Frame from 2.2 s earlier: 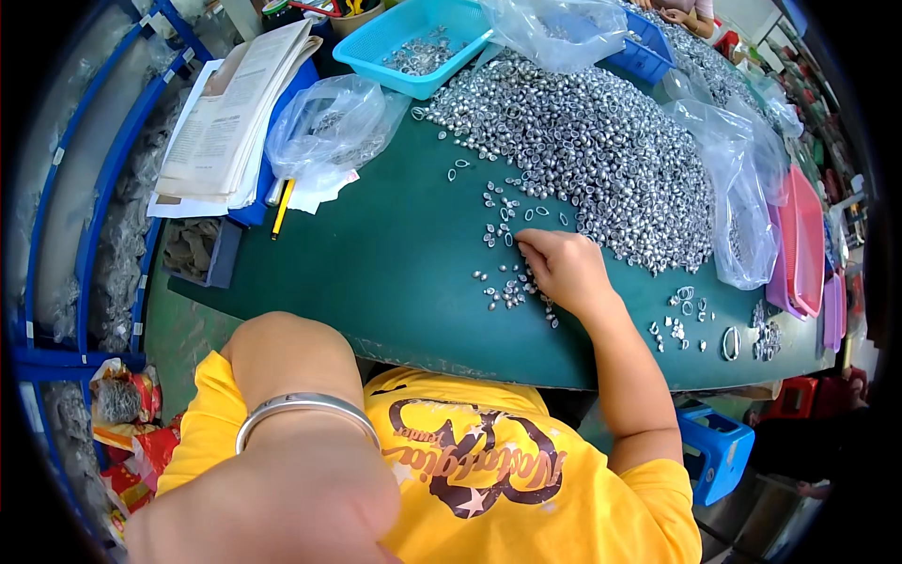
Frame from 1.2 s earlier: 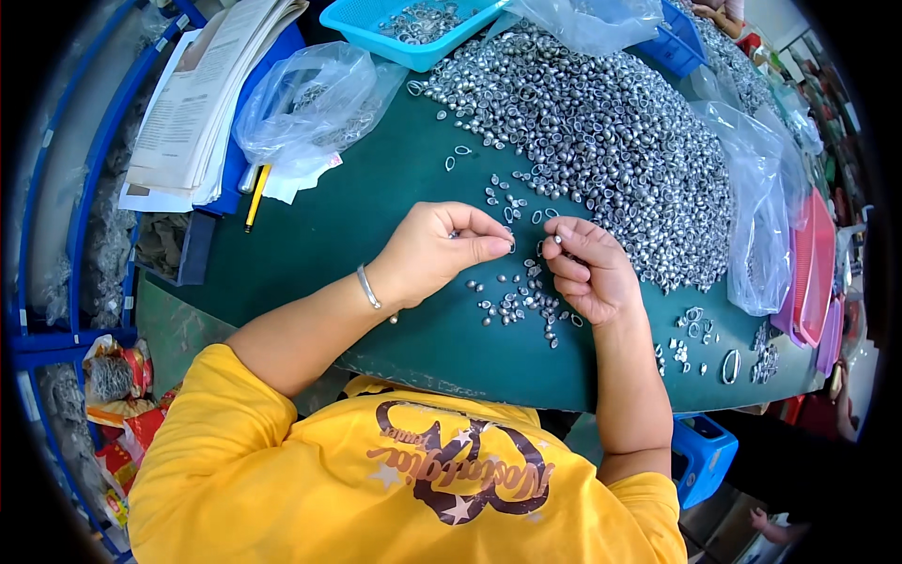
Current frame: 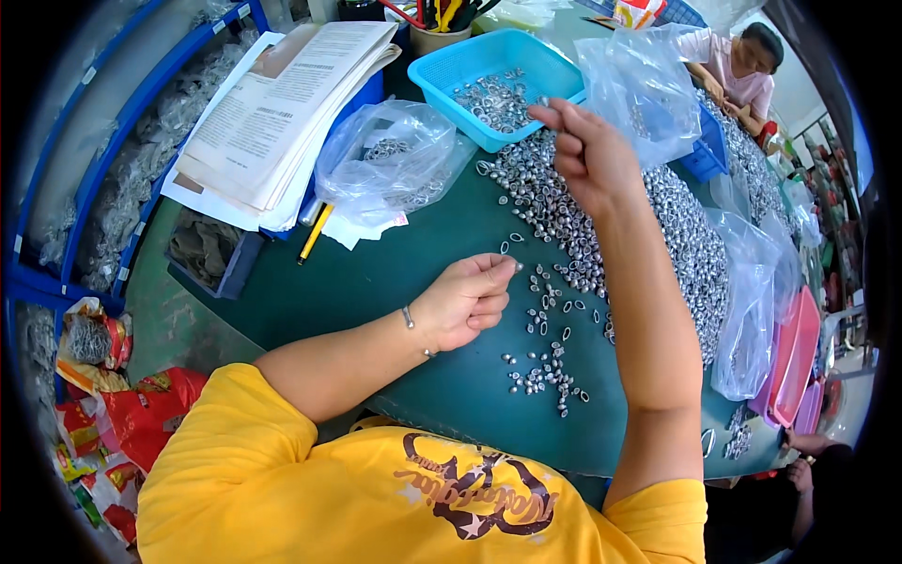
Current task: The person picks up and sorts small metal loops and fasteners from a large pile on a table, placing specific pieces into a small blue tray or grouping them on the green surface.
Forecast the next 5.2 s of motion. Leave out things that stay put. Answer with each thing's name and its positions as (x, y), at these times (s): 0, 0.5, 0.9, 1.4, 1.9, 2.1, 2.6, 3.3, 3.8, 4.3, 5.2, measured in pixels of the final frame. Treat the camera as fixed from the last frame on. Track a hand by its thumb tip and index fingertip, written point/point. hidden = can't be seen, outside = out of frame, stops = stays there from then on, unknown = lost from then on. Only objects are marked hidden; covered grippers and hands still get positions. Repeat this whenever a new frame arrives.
handful of silver oval beads: (517, 266) (531, 284) (491, 290) (498, 306) (504, 321) (503, 321) (502, 320) (500, 320) (504, 298) (508, 278) (508, 263)
left hand: (510, 263)/(511, 271) (517, 276)/(519, 279) (506, 265)/(515, 272) (529, 312)/(525, 306) (538, 292)/(546, 295) (535, 295)/(546, 297) (525, 330)/(528, 323) (535, 298)/(543, 302) (529, 280)/(529, 276) (543, 294)/(544, 289) (536, 272)/(535, 272)
right hand: (570, 112)/(551, 111) (618, 267)/(602, 279) (557, 315)/(555, 307) (575, 315)/(571, 321) (589, 312)/(584, 310) (593, 314)/(587, 312) (549, 322)/(546, 316) (605, 304)/(598, 305) (561, 307)/(559, 301) (577, 297)/(571, 300) (565, 285)/(563, 285)

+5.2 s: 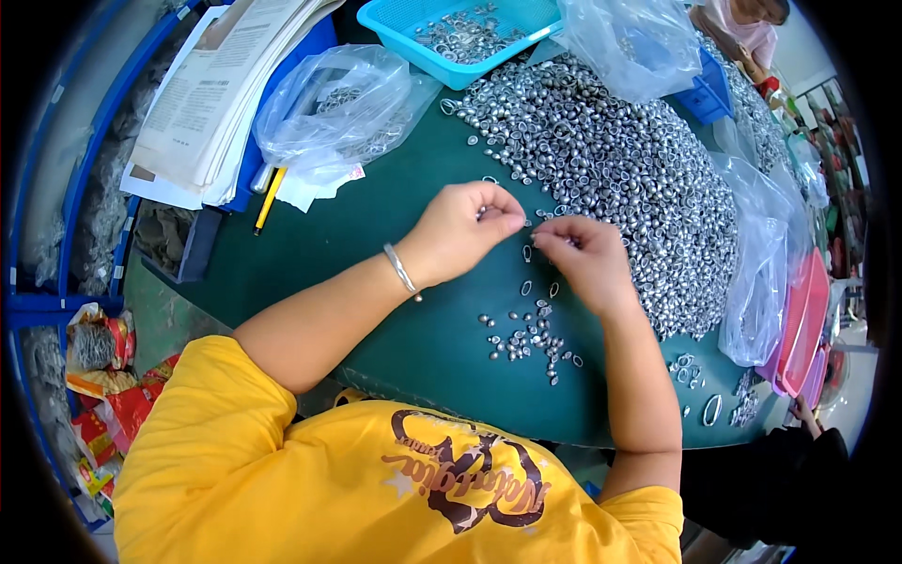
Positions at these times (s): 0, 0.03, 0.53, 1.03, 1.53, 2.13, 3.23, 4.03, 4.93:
handful of silver oval beads: (482, 211) (481, 208) (483, 208) (485, 207) hidden hidden hidden hidden (513, 291)
left hand: (515, 220)/(514, 220) (515, 211)/(517, 216) (520, 217)/(516, 212) (525, 189)/(516, 198) (547, 214)/(543, 210) (516, 311)/(518, 303) (533, 306)/(531, 302) (529, 332)/(528, 323) (547, 311)/(540, 315)
right hand: (550, 235)/(549, 235) (553, 235)/(550, 238) (575, 216)/(563, 223) (570, 215)/(565, 213) (559, 225)/(559, 223) (550, 302)/(552, 300) (560, 309)/(556, 305) (579, 324)/(580, 317) (573, 350)/(574, 346)

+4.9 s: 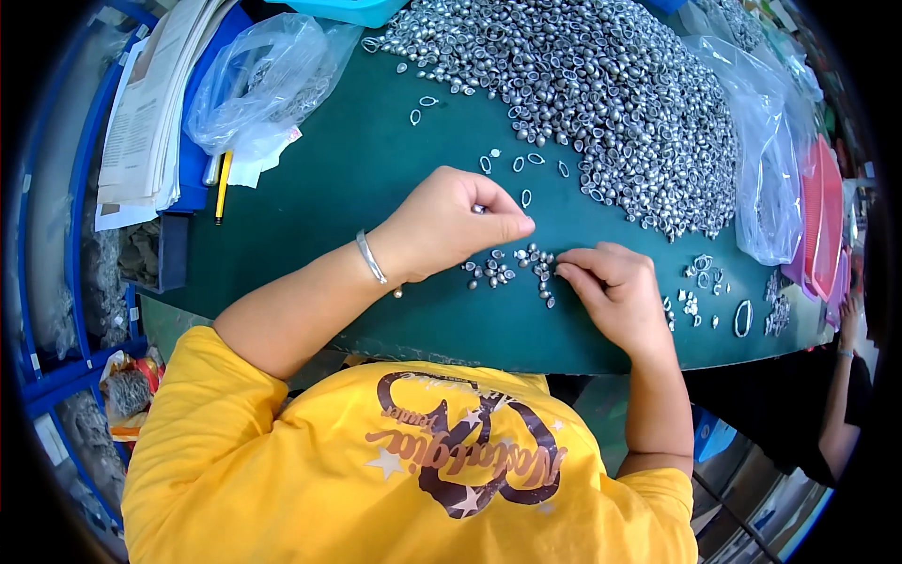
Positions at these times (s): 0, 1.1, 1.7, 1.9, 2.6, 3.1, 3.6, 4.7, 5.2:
handful of silver oval beads: (479, 210) hidden (485, 216) hidden hidden hidden hidden (421, 228) (417, 231)
handful of silver oval beads: hidden (624, 286) (627, 285) (628, 285) (632, 284) (631, 305) (627, 300) hidden hidden
left hand: (522, 225)/(518, 231) (536, 262)/(534, 255) (521, 234)/(519, 235) (520, 266)/(523, 259) (532, 261)/(542, 251) (546, 240)/(546, 240) (553, 278)/(552, 271) (466, 198)/(479, 199) (496, 251)/(492, 247)
right hand: (569, 267)/(569, 262) (620, 268)/(611, 266) (592, 265)/(588, 265) (559, 271)/(554, 263) (621, 251)/(619, 256) (620, 290)/(614, 284) (595, 297)/(594, 293) (516, 255)/(512, 246) (523, 282)/(516, 274)

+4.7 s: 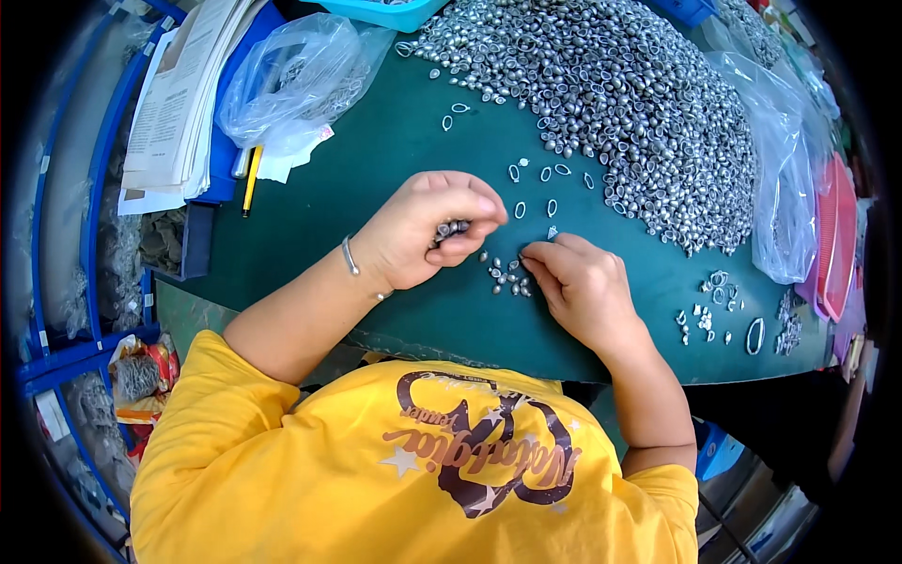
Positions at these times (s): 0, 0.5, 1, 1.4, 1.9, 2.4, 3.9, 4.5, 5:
left hand: (494, 204)/(505, 206) (519, 258)/(515, 253) (477, 215)/(485, 222) (482, 261)/(485, 249) (489, 241)/(488, 242) (481, 211)/(488, 212) (644, 240)/(690, 196) (434, 150)/(443, 140) (510, 211)/(515, 200)
right hand: (538, 262)/(534, 253) (543, 289)/(537, 280) (533, 289)/(530, 278) (539, 304)/(543, 296) (521, 305)/(527, 289) (518, 289)/(518, 275) (644, 194)/(645, 200) (757, 172)/(758, 161) (605, 270)/(606, 264)

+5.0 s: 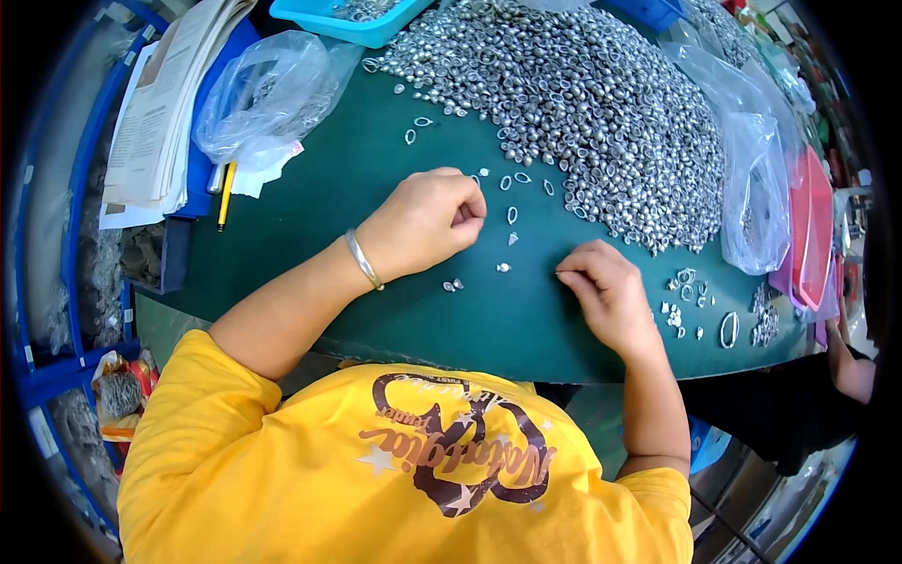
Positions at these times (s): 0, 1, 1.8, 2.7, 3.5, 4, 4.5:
bunch of silver oval loops: hidden hidden hidden (492, 183) (427, 178) (388, 176) hidden
left hand: (472, 220)/(477, 209) (511, 191)/(496, 179) (556, 177)/(551, 174) (473, 117)/(525, 149) (410, 135)/(397, 133) (390, 152)/(391, 158) (260, 41)/(255, 58)
right hand: (568, 273)/(568, 267) (565, 190)/(569, 186) (568, 222)/(574, 215) (567, 184)/(567, 178) (581, 181)/(572, 187) (421, 104)/(425, 99) (615, 133)/(604, 124)

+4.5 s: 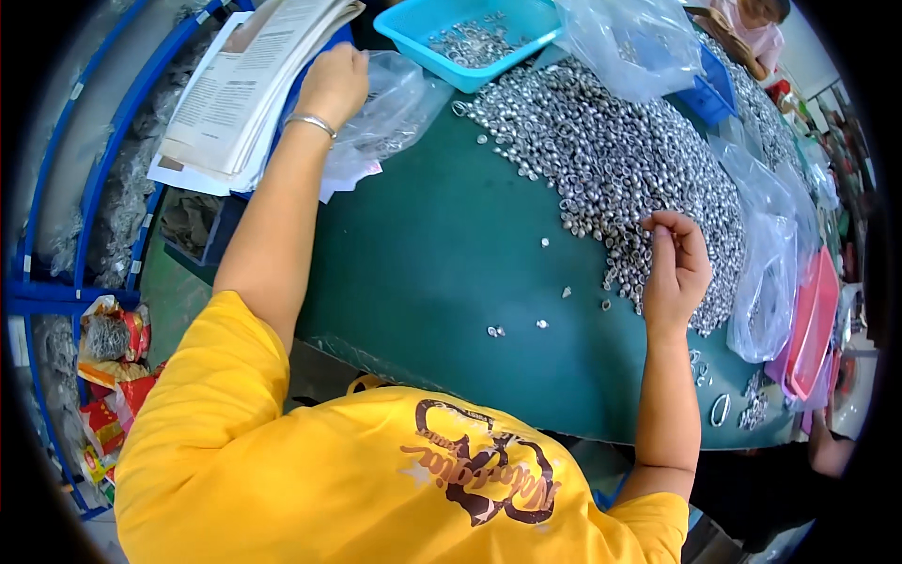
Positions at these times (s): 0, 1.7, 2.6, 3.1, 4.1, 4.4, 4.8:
large pile of silver metal pieces: (623, 169) (623, 169) (623, 169) (623, 169) (629, 185) (621, 198) (616, 202)
left hand: (365, 51)/(353, 65) (506, 294)/(517, 293) (520, 311)/(527, 307) (520, 284)/(526, 278) (603, 288)/(632, 219) (543, 335)/(585, 260) (515, 291)/(532, 201)
right hand: (662, 228)/(655, 218) (652, 348)/(651, 329) (582, 302)/(575, 292) (568, 28)/(553, 27) (592, 283)/(619, 234) (544, 328)/(577, 274) (509, 283)/(542, 220)

